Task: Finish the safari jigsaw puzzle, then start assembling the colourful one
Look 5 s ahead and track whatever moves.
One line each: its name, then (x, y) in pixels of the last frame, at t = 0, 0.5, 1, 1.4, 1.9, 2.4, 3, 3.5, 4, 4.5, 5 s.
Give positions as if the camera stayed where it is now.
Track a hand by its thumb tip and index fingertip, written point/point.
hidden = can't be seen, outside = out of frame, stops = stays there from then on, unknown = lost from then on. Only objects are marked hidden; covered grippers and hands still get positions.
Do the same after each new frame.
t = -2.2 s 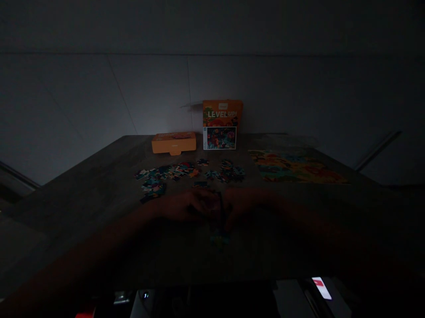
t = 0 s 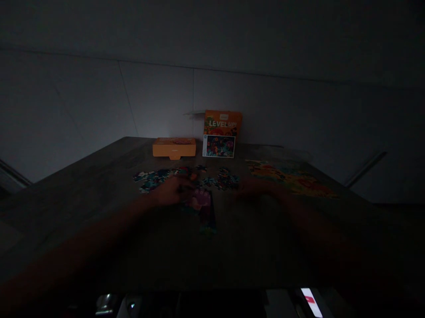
dark jigsaw piece with yellow marking: hidden hidden hidden hidden hidden hidden hidden hidden hidden (206, 177) (224, 166)
left hand: (193, 194)/(197, 193) (185, 205)/(191, 198) (192, 205)/(199, 203) (197, 207)/(210, 186) (192, 191)/(199, 177) (191, 192)/(198, 178) (191, 192)/(198, 178) (191, 192)/(198, 177) (191, 192)/(197, 177) (201, 187)/(204, 187) (197, 182)/(192, 191)
right hand: (231, 197)/(247, 199) (233, 180)/(234, 176) (236, 174)/(237, 171) (218, 177)/(216, 175) (227, 186)/(223, 178) (242, 165)/(243, 163) (233, 183)/(232, 178) (230, 176)/(232, 173) (225, 176)/(226, 175) (213, 184)/(213, 179) (223, 173)/(226, 170)

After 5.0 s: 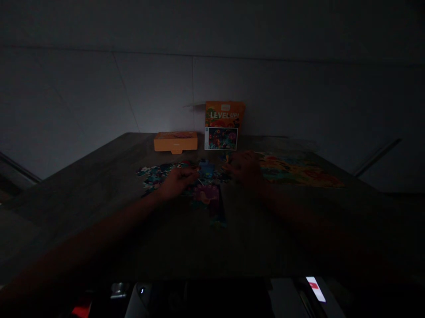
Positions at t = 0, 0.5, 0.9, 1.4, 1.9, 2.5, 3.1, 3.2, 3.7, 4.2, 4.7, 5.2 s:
blue jigsaw piece: (207, 170) (207, 172) (230, 164) (233, 168) stops
left hand: (200, 175)/(195, 185) (202, 177)/(200, 185) (189, 170)/(191, 161) (185, 176)/(186, 166) (184, 175)/(182, 169) (181, 170)/(181, 167) (181, 165)/(181, 159) (182, 166)/(182, 159) (182, 166)/(181, 155) (178, 163)/(178, 158) (173, 178)/(174, 165) (168, 162)/(164, 154)
right hand: (226, 165)/(229, 163) (222, 168)/(221, 170) (230, 165)/(232, 161) (230, 172)/(232, 163) (231, 169)/(228, 164) stops

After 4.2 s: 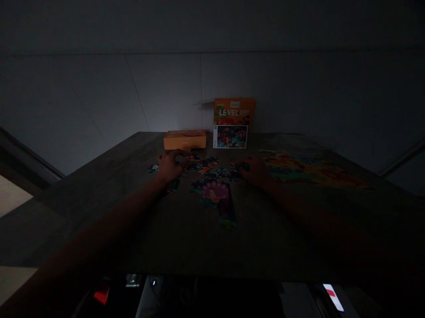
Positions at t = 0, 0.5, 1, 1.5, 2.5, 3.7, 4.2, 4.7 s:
teal and orange jigsaw piece: hidden hidden (176, 155) (187, 160) (217, 174) (214, 191) (224, 210) (229, 230)
left hand: (188, 161)/(187, 156) (182, 175)/(183, 163) (178, 160)/(173, 152) (181, 175)/(176, 166) (217, 181)/(209, 185) (214, 184)/(207, 190) (217, 203)/(219, 205) (217, 223)/(221, 225)
right hand: (240, 168)/(237, 164) (241, 168)/(237, 163) (241, 168)/(238, 164) (240, 168)/(237, 164) (217, 185)/(221, 189) (218, 192)/(223, 196) (228, 207)/(234, 208) (235, 226)/(246, 226)

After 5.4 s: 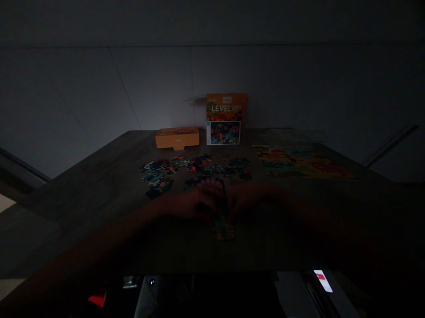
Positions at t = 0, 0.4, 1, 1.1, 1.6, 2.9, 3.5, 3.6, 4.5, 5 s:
right hand: (229, 224)/(240, 220) (230, 228)/(241, 221) (231, 230)/(241, 221) (231, 231)/(242, 221) (231, 231)/(242, 221) (231, 232)/(241, 221) (229, 232)/(239, 221) (229, 232)/(239, 221) (220, 235)/(231, 220) (220, 233)/(234, 221)

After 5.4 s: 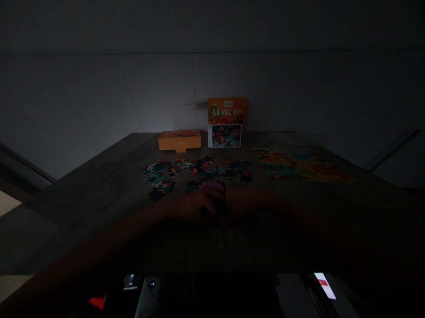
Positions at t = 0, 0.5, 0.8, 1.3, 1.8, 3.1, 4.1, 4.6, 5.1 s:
left hand: (215, 226)/(215, 228) (216, 226)/(216, 230) (213, 219)/(214, 222) (209, 201)/(210, 202) (170, 166)/(163, 165) (166, 157)/(164, 153) (159, 171)/(148, 166) unknown
right hand: (221, 233)/(235, 222) (224, 231)/(229, 218) (220, 213)/(224, 204) (213, 188)/(230, 194) (215, 186)/(230, 194) (217, 175)/(221, 177) (225, 169)/(227, 172) stops

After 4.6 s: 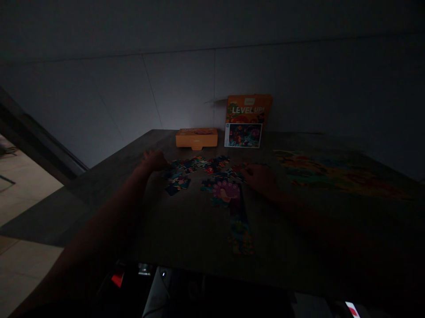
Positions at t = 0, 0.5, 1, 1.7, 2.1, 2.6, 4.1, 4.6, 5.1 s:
teal and white jigsaw piece: hidden hidden (202, 158) (223, 177) (236, 165) (239, 167) stops
dark purple jigsaw piece: hidden hidden hidden hidden hidden hidden (188, 157) (192, 154) (209, 167)
right hand: (242, 170)/(243, 173) (241, 170)/(243, 173) (238, 170)/(241, 174) (225, 186)/(231, 181) (234, 171)/(240, 166) (237, 171)/(243, 168) (239, 169)/(242, 173) (240, 168)/(242, 171) (236, 169)/(237, 174)

